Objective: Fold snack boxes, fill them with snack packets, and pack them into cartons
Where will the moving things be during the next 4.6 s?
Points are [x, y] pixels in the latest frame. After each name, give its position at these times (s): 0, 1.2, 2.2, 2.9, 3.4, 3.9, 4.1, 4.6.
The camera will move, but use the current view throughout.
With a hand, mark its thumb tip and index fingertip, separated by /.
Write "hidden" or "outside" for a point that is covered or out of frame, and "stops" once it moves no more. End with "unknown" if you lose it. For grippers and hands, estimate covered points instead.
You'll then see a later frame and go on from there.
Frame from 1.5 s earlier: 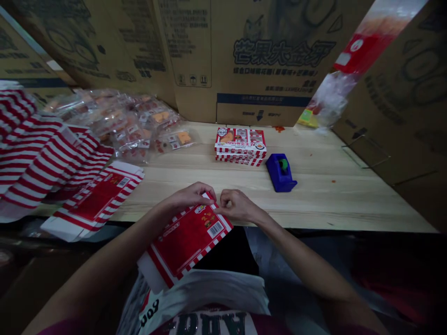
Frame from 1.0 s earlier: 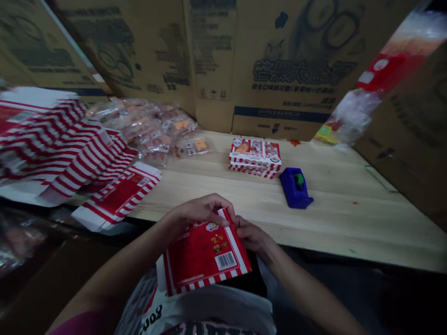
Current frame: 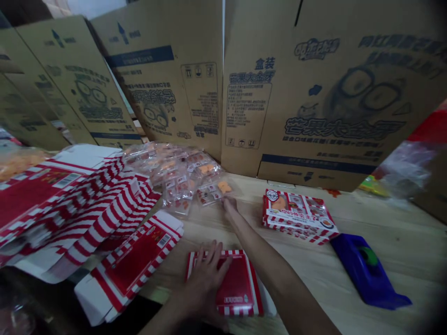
red and white striped snack box: [227, 282] [227, 287] [245, 296] outside outside outside outside outside
clear snack packet: [216, 192] [310, 329] [293, 309] hidden hidden hidden hidden hidden
left hand: [221, 328]/[229, 256] [230, 317]/[238, 263] outside/[256, 275] [259, 332]/[240, 280] outside outside/[247, 330] outside outside
right hand: [217, 192]/[216, 196] [299, 287]/[275, 263] [310, 312]/[302, 289] [309, 334]/[317, 320] outside outside/[298, 330] outside outside

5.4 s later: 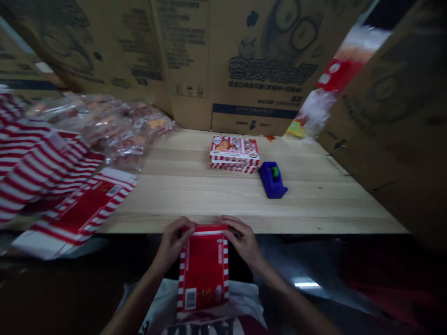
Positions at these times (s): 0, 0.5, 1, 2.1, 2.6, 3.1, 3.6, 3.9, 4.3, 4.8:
red and white striped snack box: [204, 268] [203, 259] [204, 261] [201, 261] [199, 209] [227, 160] [230, 151] [232, 145] stops
red and white striped snack box: [80, 210] [80, 210] [80, 210] [80, 210] [80, 210] [86, 209] [84, 205] [176, 198] [190, 198] [197, 214]
left hand: [194, 229]/[193, 234] [192, 227]/[192, 226] [198, 221]/[194, 221] [217, 232]/[217, 232] [227, 244]/[228, 212] [109, 204]/[89, 191] [113, 201]/[85, 179] [185, 211]/[163, 178] [197, 214]/[172, 181] [185, 212]/[186, 210]
right hand: [227, 227]/[224, 220] [280, 183]/[281, 186] [284, 194]/[284, 198] [227, 232]/[220, 232] [229, 208]/[225, 209] [253, 162]/[252, 158] unknown

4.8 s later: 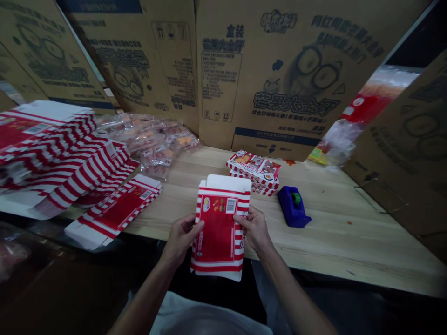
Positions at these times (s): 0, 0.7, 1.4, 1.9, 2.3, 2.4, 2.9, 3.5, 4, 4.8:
red and white striped snack box: [221, 228] [221, 259] [219, 275] [219, 278] [222, 277] [223, 277] [220, 276] [225, 267] [199, 259] [196, 278]
left hand: [209, 224]/[207, 223] [206, 226]/[206, 212] [208, 233]/[206, 226] [210, 238]/[210, 242] [213, 236]/[213, 241] [214, 236]/[213, 242] [211, 239]/[208, 238] [219, 228]/[212, 222] [221, 219]/[218, 215] [224, 240]/[224, 236]
right hand: [233, 216]/[235, 206] [238, 240]/[242, 222] [240, 237]/[239, 226] [240, 243]/[236, 245] [241, 239]/[242, 243] [242, 240]/[243, 244] [263, 234]/[261, 225] [307, 210]/[306, 214] [305, 225]/[306, 231] [222, 245]/[231, 245]

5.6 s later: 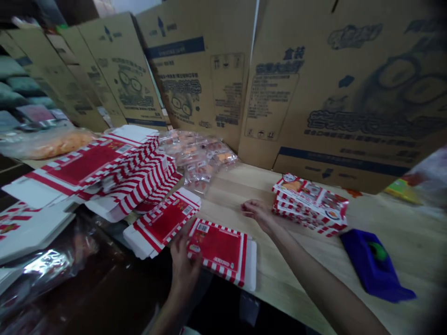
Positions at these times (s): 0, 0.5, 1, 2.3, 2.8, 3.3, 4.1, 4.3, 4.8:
red and white striped snack box: [220, 251] [221, 250] [215, 249] [235, 257] [240, 260] [249, 267] [273, 334] outside outside
clear snack packet: [198, 177] [197, 176] [278, 249] [311, 288] [313, 289] hidden hidden hidden hidden
left hand: [200, 249]/[193, 237] [226, 264]/[235, 233] [215, 282]/[228, 236] [241, 288]/[251, 244] [246, 295]/[257, 248] [251, 297]/[260, 251] [258, 292]/[251, 256] [266, 319]/[259, 278] [259, 287]/[250, 290]
right hand: [244, 203]/[245, 205] [207, 168]/[207, 171] [315, 260]/[320, 270] [276, 255]/[268, 253] [291, 242]/[288, 237] [293, 284]/[291, 263] [304, 306]/[304, 282] [298, 313]/[298, 298] [297, 309]/[303, 312]

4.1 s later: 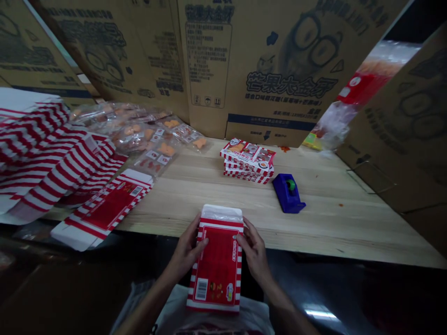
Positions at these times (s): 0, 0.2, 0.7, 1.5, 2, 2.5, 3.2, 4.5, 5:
red and white striped snack box: [217, 261] [218, 271] [216, 273] [215, 274] [213, 275] [215, 278] [214, 278] [229, 274] [233, 282]
left hand: [206, 237]/[201, 214] [211, 252]/[208, 227] [207, 233]/[200, 238] [211, 230]/[208, 230] [206, 241]/[211, 235] [204, 237]/[206, 238] [205, 239]/[208, 238] [212, 236]/[210, 237] [227, 236]/[224, 240]
right hand: [239, 234]/[242, 219] [237, 240]/[238, 231] [235, 238]/[239, 239] [228, 232]/[230, 231] [231, 240]/[226, 235] [226, 240]/[226, 238] [232, 242]/[227, 238] [304, 214]/[305, 219] [236, 244]/[242, 243]

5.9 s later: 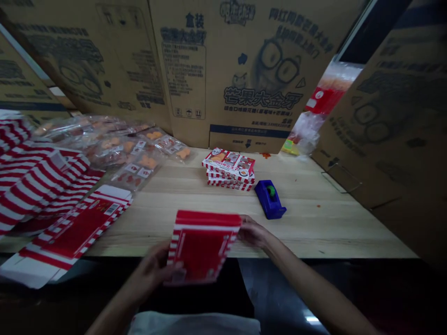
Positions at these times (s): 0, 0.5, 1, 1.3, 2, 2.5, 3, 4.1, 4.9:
red and white striped snack box: [203, 247] [232, 160] [229, 160] stops
red and white striped snack box: [72, 232] [72, 232] [70, 232] [69, 235] [180, 242] [194, 241] [195, 238] [195, 285] [197, 287]
left hand: [185, 262]/[189, 250] [234, 175]/[234, 157] [107, 231]/[84, 206] [105, 234]/[85, 208] [187, 248]/[173, 213] [184, 241]/[187, 240] [184, 258]/[191, 261] [186, 239]/[186, 231] [187, 243]/[188, 245]
right hand: [234, 225]/[230, 228] [249, 240]/[242, 244] [224, 244]/[219, 248] [213, 248]/[210, 253] [193, 242]/[192, 224] [210, 226]/[207, 217] [213, 220]/[212, 211] [218, 237]/[218, 229] [216, 241]/[216, 240]

